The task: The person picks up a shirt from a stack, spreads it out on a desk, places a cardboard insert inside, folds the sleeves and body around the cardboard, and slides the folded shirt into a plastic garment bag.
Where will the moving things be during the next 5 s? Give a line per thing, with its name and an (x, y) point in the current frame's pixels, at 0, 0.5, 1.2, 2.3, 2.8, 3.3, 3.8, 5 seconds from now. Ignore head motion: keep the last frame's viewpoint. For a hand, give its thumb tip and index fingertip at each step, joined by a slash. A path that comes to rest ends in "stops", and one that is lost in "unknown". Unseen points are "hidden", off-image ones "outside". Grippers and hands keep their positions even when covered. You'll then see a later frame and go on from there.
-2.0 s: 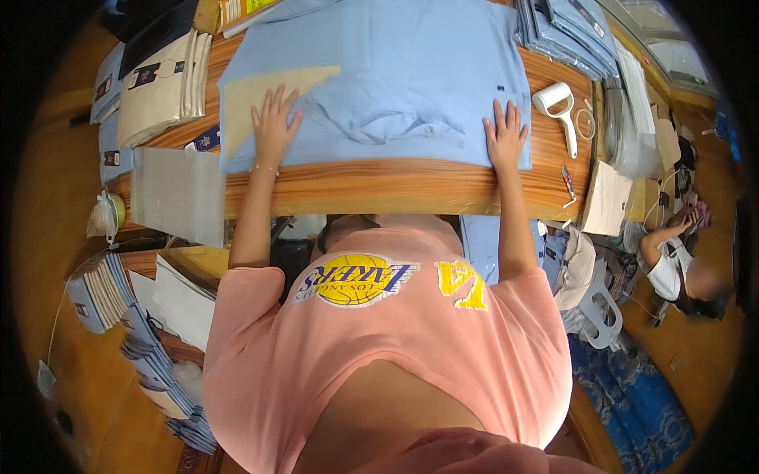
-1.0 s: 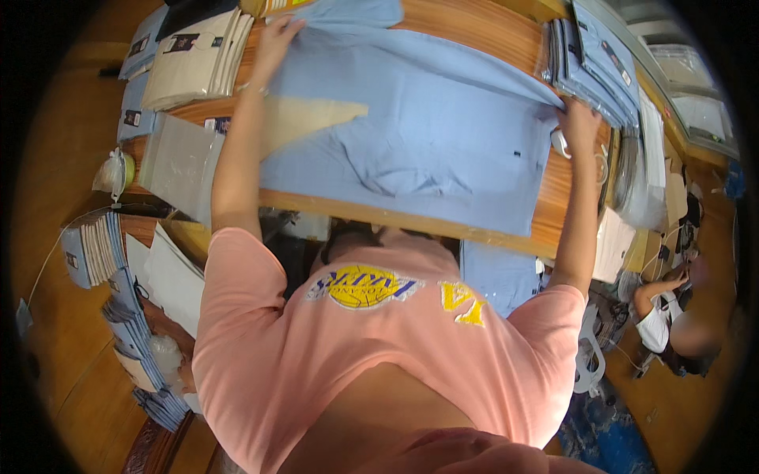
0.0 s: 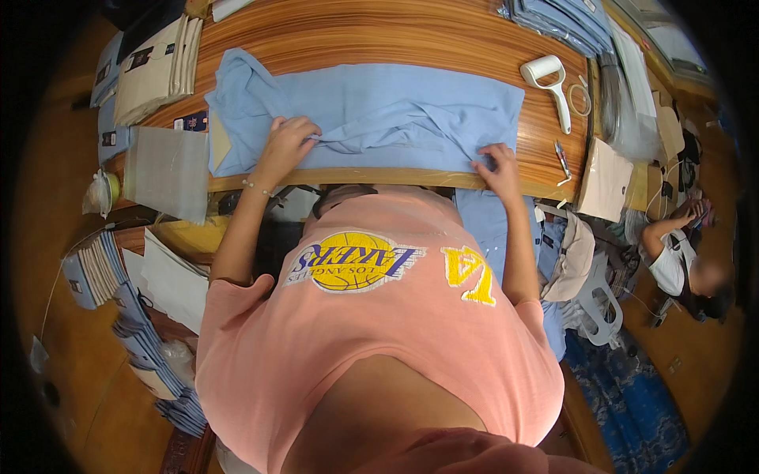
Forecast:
light blue shirt: (374, 118) (370, 117) (381, 119) (350, 125) (326, 111) (290, 133) (330, 124) (367, 119)
left hand: (313, 140)/(316, 133) (304, 154)/(311, 148) (344, 136)/(352, 122) (330, 124)/(331, 101) (214, 111)/(218, 105) (293, 135)/(290, 131) (244, 120)/(240, 116) (431, 142)/(436, 112)
right hand: (480, 162)/(484, 154) (530, 170)/(524, 162) (529, 108)/(535, 104) (428, 126)/(422, 103) (271, 58)/(267, 51) (237, 263)/(232, 241) (440, 112)/(439, 98) (500, 135)/(514, 128)

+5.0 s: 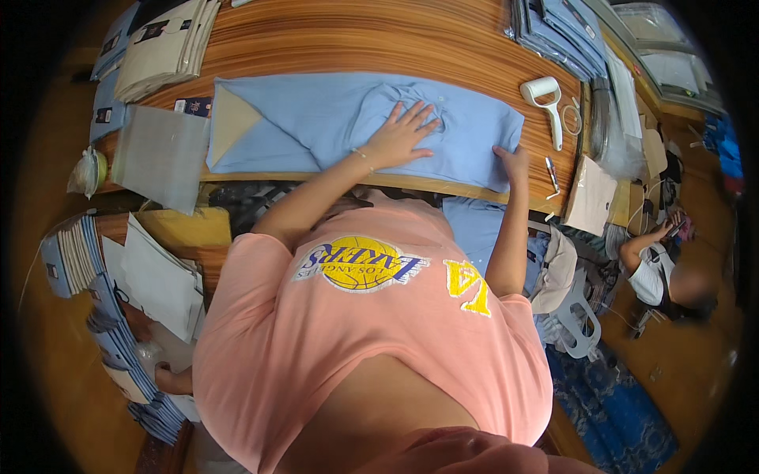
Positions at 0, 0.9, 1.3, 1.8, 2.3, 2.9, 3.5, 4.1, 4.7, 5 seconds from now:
light blue shirt: (368, 124) (353, 126) (356, 128) (346, 129) (366, 145) (362, 124) (337, 129) (339, 125) stops
tan cardboard insert: (232, 121) (232, 121) (232, 121) (232, 121) (283, 110) (311, 84) hidden hidden hidden hidden
left hand: (431, 149)/(438, 121) (422, 153)/(430, 136) (405, 170)/(409, 173) (442, 172)/(427, 140) (380, 175)/(394, 168) (297, 129)/(287, 118) (262, 139)/(263, 134) (263, 134)/(268, 127) (261, 128)/(269, 130) (278, 138)/(280, 147)
right hand: (493, 148)/(506, 142) (449, 138)/(446, 117) (449, 136)/(446, 115) (468, 120)/(457, 103) (471, 121)/(447, 118) (368, 67)/(367, 64) (331, 68)/(338, 68) (319, 49)/(318, 52) (325, 55)/(322, 55) (327, 53)/(318, 52)

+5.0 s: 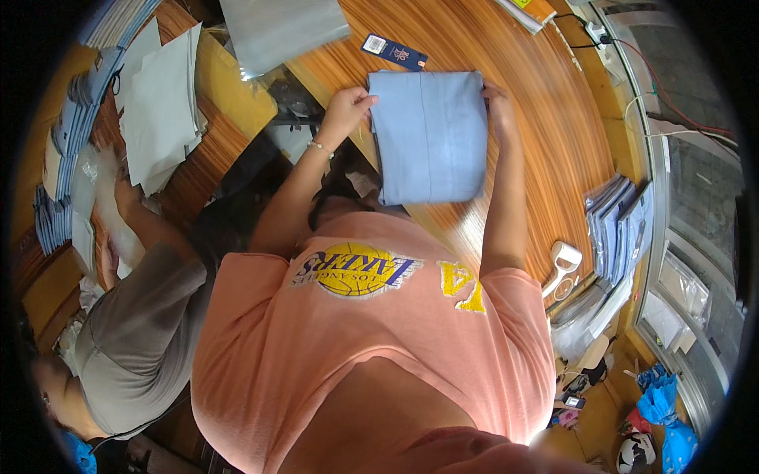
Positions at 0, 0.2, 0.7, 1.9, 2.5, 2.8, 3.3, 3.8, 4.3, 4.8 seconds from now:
light blue shirt: (429, 136) (427, 132) (426, 130) (422, 142) (433, 137) (482, 154) (467, 188) (463, 179) (463, 182) (472, 192)
left hand: (376, 100)/(369, 106) (376, 102)/(370, 107) (375, 111)/(367, 112) (371, 180)/(365, 181) (408, 72)/(401, 63) (459, 79)/(464, 63) (386, 171)/(384, 187) (393, 162)/(392, 155) (392, 166)/(395, 156) (439, 233)/(451, 230)
right hand: (480, 87)/(473, 77) (480, 88)/(475, 73) (482, 102)/(485, 94) (467, 185)/(471, 172) (474, 84)/(484, 88) (552, 147)/(554, 139) (444, 262)/(447, 247) (442, 238)/(444, 236) (438, 247)/(448, 239) (477, 240)/(481, 237)

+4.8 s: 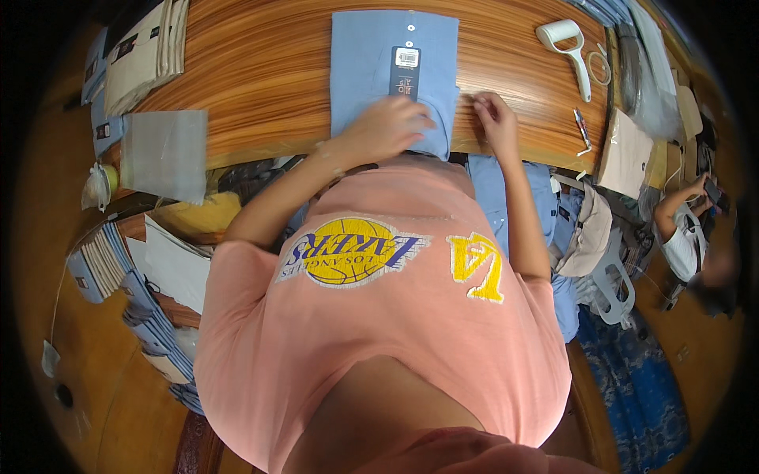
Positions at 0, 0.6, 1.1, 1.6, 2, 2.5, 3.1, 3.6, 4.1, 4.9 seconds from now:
clear plastic garment bag: (164, 154) (164, 154) (164, 154) (164, 154) (165, 155) (134, 174) outside (386, 4) (390, 7) outside
left hand: (418, 139)/(425, 126) (443, 141)/(448, 129) (389, 109)/(390, 103) (360, 105)/(360, 95) (204, 135)/(201, 141) (162, 155)/(167, 151) outside (338, 3)/(343, 6) outside (346, 17)/(343, 13)
right hand: (471, 106)/(473, 100) (452, 83)/(449, 80) (428, 68)/(431, 54) (438, 49)/(443, 28) (284, 106)/(278, 94) (197, 137)/(173, 114) outside (446, 2)/(440, 1) (443, 4)/(439, 7) (449, 19)/(447, 18)

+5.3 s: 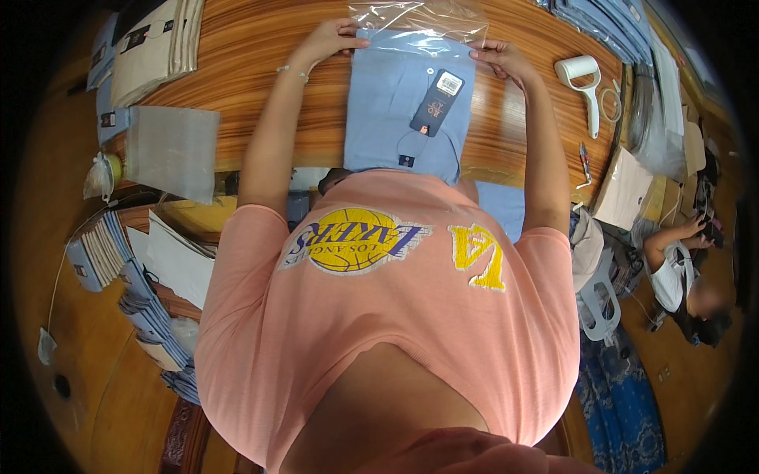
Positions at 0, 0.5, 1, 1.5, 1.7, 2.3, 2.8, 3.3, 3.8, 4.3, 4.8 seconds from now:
light blue shirt: (409, 104) (409, 104) (409, 104) (409, 104) (409, 104) (407, 101) (408, 99) (420, 51) (421, 52) (421, 29) (418, 32)
clear plastic garment bag: (417, 26) (414, 42) (410, 70) (406, 87) (403, 91) (408, 103) (408, 101) (419, 55) (422, 65) (418, 38) (412, 50)
left hand: (370, 44)/(369, 29) (363, 72)/(364, 59) (360, 114)/(363, 98) (352, 134)/(347, 125) (350, 150)/(345, 145) (348, 157)/(345, 156) (356, 145)/(353, 140) (398, 125)/(411, 83) (422, 106)/(431, 69) (402, 68)/(413, 68) (403, 116)/(394, 110)
right hand: (470, 54)/(467, 49) (468, 82)/(464, 78) (459, 127)/(457, 120) (459, 144)/(457, 143) (453, 151)/(453, 152) (455, 164)/(456, 167) (453, 161)/(454, 162) (451, 128)/(450, 115) (435, 117)/(440, 95) (466, 75)/(487, 60) (424, 99)/(417, 85)

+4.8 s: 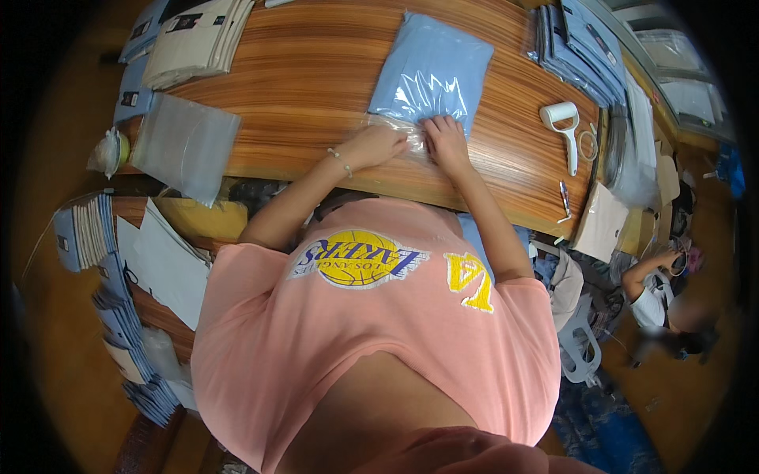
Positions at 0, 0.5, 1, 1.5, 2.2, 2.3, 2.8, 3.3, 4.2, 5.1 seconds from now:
light blue shirt: (432, 73) (426, 72) (420, 67) (412, 70) (410, 77) (410, 77) (410, 77) (410, 77) (411, 80) (411, 73)
clear plastic garment bag: (428, 85) (426, 88) (422, 81) (416, 85) (411, 90) (411, 95) (411, 99) (409, 102) (408, 93) (411, 73)
left hand: (408, 148)/(399, 144) (404, 156)/(408, 131) (423, 143)/(411, 115) (419, 159)/(413, 118) (364, 161)/(359, 157) (360, 145)/(355, 142) (360, 143)/(365, 139) (344, 130)/(352, 127) (355, 133)/(362, 123) (360, 77)/(357, 82)
right hand: (426, 137)/(421, 123) (415, 124)/(407, 103) (428, 108)/(409, 83) (421, 110)/(407, 86) (399, 150)/(394, 136) (380, 157)/(373, 144) (357, 161)/(358, 157) (469, 251)/(474, 243) (447, 149)/(448, 145) (462, 100)/(459, 102)

